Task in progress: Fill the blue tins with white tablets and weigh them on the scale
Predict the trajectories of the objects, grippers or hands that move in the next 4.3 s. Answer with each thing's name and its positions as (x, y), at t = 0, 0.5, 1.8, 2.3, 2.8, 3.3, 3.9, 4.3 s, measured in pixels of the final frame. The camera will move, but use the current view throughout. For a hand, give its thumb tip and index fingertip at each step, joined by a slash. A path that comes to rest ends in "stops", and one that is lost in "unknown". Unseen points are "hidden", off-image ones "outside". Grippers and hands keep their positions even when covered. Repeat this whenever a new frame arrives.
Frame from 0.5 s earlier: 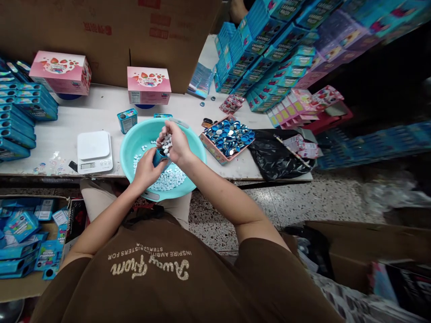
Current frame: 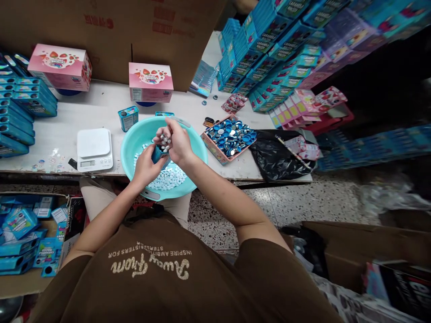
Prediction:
blue tin: (159, 153) (159, 152) (143, 147) (140, 146) (130, 148) (161, 158) stops
handful of white tablets: hidden hidden hidden hidden hidden (179, 135) (171, 142) (168, 144)
left hand: (167, 156)/(163, 147) (166, 155)/(162, 147) (145, 153)/(137, 144) (143, 153)/(135, 143) (131, 157)/(118, 146) (164, 162)/(160, 152) stops
right hand: (165, 109)/(168, 132) (166, 107)/(162, 131) (168, 167)/(174, 165) (140, 161)/(138, 168) unknown

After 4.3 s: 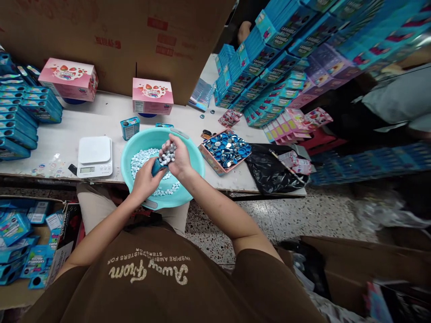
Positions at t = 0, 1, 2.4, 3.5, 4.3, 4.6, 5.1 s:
blue tin: (158, 166) (158, 166) (157, 166) (154, 155) (134, 151) stops
left hand: (165, 169)/(162, 161) (164, 169)/(162, 157) (164, 168)/(160, 157) (157, 162)/(151, 151) (132, 156)/(125, 147) (133, 154)/(125, 146) (135, 154)/(125, 145)
right hand: (168, 131)/(170, 145) (167, 126)/(167, 142) (170, 129)/(151, 145) (161, 159)/(153, 150) (147, 164)/(149, 149) (133, 178)/(137, 165) (151, 152)/(155, 161)

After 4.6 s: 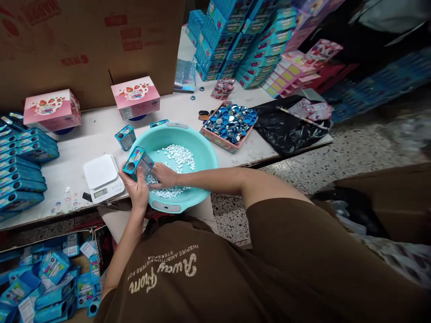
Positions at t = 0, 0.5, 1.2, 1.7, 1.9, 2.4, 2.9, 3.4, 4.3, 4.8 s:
blue tin: (138, 163) (139, 165) (173, 170) (169, 171) (169, 172) (167, 173) (166, 173) (165, 171) (159, 162) (119, 149)
handful of white tablets: hidden (168, 169) (180, 152) (175, 155) (176, 157) (173, 160) (170, 156) (168, 162) hidden hidden
left hand: (139, 169)/(128, 163) (142, 170)/(129, 164) (178, 173)/(173, 162) (176, 173)/(170, 162) (175, 173)/(169, 162) (174, 173)/(168, 161) (172, 173)/(166, 161) (171, 171)/(164, 162) (161, 166)/(150, 157) (117, 154)/(106, 150)
right hand: (147, 189)/(145, 174) (156, 158)/(163, 166) (176, 128)/(178, 142) (171, 132)/(172, 146) (170, 133)/(170, 147) (169, 128)/(168, 148) (165, 129)/(164, 145) (162, 131)/(160, 149) (194, 122)/(186, 139) (201, 161)/(197, 166)

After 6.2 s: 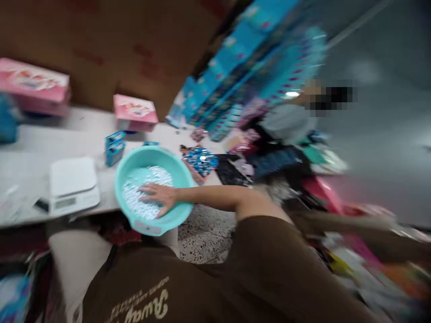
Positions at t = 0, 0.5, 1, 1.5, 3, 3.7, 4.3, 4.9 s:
blue tin: hidden hidden outside (150, 189) (165, 194) (160, 192) stops
handful of white tablets: hidden hidden (138, 199) (173, 187) (185, 175) (176, 176) (176, 177) (175, 180)
right hand: (156, 222)/(138, 202) (141, 206)/(128, 196) (132, 203)/(132, 201) (169, 168)/(171, 178) (189, 156)/(183, 166) (180, 158)/(174, 166) (179, 156)/(175, 167) (180, 153)/(170, 166)

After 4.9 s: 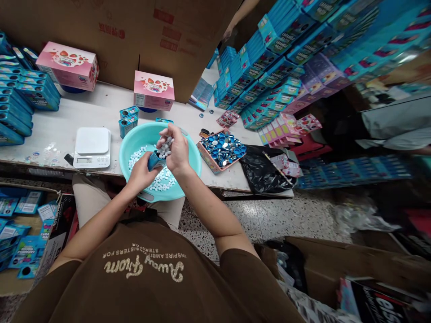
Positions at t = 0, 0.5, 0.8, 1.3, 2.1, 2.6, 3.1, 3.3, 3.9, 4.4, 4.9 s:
blue tin: (156, 161) (156, 160) (156, 159) (155, 159) (148, 158) (143, 157) (143, 155) (141, 152) (143, 150) (161, 159) (158, 163)
handful of white tablets: hidden hidden hidden hidden hidden hidden hidden hidden (165, 155) (178, 139) (169, 146)
right hand: (172, 118)/(163, 133) (168, 119)/(162, 134) (166, 119)/(161, 135) (169, 118)/(159, 134) (161, 164)/(166, 151) (149, 190)/(143, 171) (134, 174)/(136, 173) (134, 172)/(133, 170) (158, 143)/(158, 147) (180, 117)/(175, 127) (171, 131)/(168, 135)

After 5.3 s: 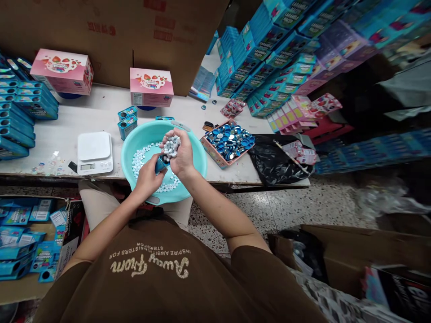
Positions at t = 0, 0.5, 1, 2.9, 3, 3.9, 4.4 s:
blue tin: (162, 163) (161, 162) (160, 163) (138, 159) (139, 158) (138, 153) (159, 163)
handful of white tablets: hidden hidden hidden hidden hidden (163, 165) (180, 140)
left hand: (165, 170)/(165, 154) (165, 169)/(163, 155) (165, 169)/(162, 154) (143, 164)/(132, 154) (143, 164)/(132, 154) (144, 159)/(133, 151) (158, 170)/(156, 159)
right hand: (174, 126)/(167, 135) (175, 124)/(167, 136) (173, 125)/(163, 139) (137, 178)/(132, 167) (139, 182)/(132, 172) (152, 155)/(157, 160) (180, 126)/(180, 129)

